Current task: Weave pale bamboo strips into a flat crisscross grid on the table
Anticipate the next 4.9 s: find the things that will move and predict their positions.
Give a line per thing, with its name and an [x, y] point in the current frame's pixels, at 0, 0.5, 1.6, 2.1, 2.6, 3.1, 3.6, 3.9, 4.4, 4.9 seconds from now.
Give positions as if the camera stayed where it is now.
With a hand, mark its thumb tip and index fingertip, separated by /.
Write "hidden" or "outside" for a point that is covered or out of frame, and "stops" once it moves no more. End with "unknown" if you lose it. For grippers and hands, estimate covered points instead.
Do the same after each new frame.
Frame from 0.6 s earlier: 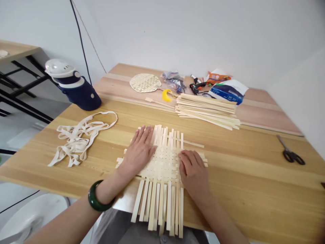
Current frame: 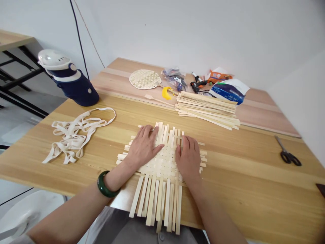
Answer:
left hand: [163, 145]/[159, 128] [161, 144]/[156, 131] [169, 150]/[168, 136] [170, 149]/[167, 136] [170, 149]/[166, 138] [165, 148]/[157, 129] [160, 149]/[156, 134] [159, 149]/[153, 132] [164, 151]/[160, 136] [169, 151]/[162, 139]
right hand: [180, 145]/[181, 136] [180, 145]/[181, 137] [174, 144]/[175, 140] stops

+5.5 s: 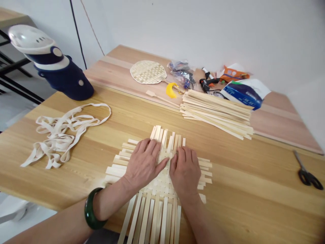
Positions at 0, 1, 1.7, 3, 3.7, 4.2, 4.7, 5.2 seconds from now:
woven bamboo strip grid: [159, 176] [158, 180] [157, 179] [167, 160] [166, 158] [167, 158] [169, 160] [168, 161]
left hand: [168, 157]/[161, 146] [160, 154]/[160, 142] [129, 158]/[126, 139] [170, 152]/[169, 135] [172, 148]/[172, 135] [173, 144]/[172, 135] [174, 145]/[173, 137] [175, 146]/[173, 139]
right hand: [178, 155]/[175, 150] [183, 158]/[180, 149] [212, 174]/[210, 163] [193, 147]/[189, 141] [179, 145]/[178, 135] [181, 144]/[180, 135] [182, 143]/[182, 136] [181, 144]/[182, 139]

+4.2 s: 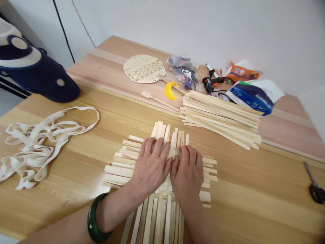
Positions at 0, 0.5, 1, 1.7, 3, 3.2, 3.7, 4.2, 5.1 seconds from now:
woven bamboo strip grid: [162, 174] [164, 176] [164, 178] [163, 177] [162, 176] [162, 177] [163, 176] [160, 179] [160, 180]
left hand: [170, 157]/[169, 146] [171, 158]/[170, 148] [172, 160]/[170, 151] [171, 161]/[169, 152] [169, 159]/[170, 150] [169, 158]/[170, 148] [171, 158]/[170, 148] [170, 159]/[170, 148] [159, 161]/[155, 147]
right hand: [179, 157]/[179, 147] [180, 156]/[180, 148] [179, 158]/[180, 151] [180, 159]/[180, 151] [180, 158]/[180, 151] [181, 158]/[180, 150] [180, 156]/[179, 149] [180, 157]/[179, 154] [169, 159]/[168, 149]

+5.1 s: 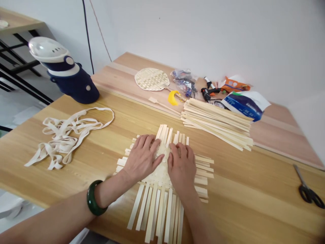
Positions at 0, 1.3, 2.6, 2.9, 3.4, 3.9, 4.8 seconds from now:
left hand: [163, 154]/[159, 142] [154, 143]/[157, 140] [162, 149]/[165, 143] [166, 160]/[167, 148] [170, 161]/[165, 146] [170, 159]/[166, 147] [160, 161]/[160, 146]
right hand: [172, 153]/[171, 145] [172, 154]/[170, 147] [173, 155]/[172, 147] [178, 155]/[177, 148] [176, 153]/[175, 149] [176, 153]/[174, 149] [186, 160]/[189, 150]

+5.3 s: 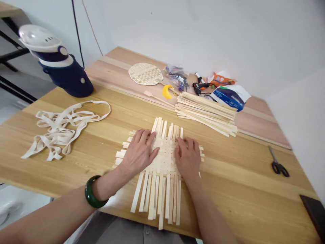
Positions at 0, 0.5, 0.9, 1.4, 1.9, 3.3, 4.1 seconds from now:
left hand: [158, 148]/[156, 134] [158, 148]/[156, 136] [157, 147]/[156, 134] [167, 149]/[167, 137] [168, 150]/[168, 137] [178, 158]/[178, 140] [177, 161]/[178, 136]
right hand: [179, 146]/[177, 139] [179, 146]/[176, 139] [182, 147]/[182, 138] [182, 147]/[180, 139] [183, 147]/[180, 139] [208, 147]/[202, 139] [182, 161]/[187, 146]

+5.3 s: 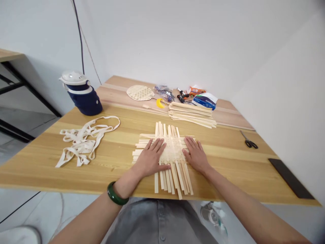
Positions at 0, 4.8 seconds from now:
right hand: [184, 149]/[184, 139] [201, 145]/[198, 141]

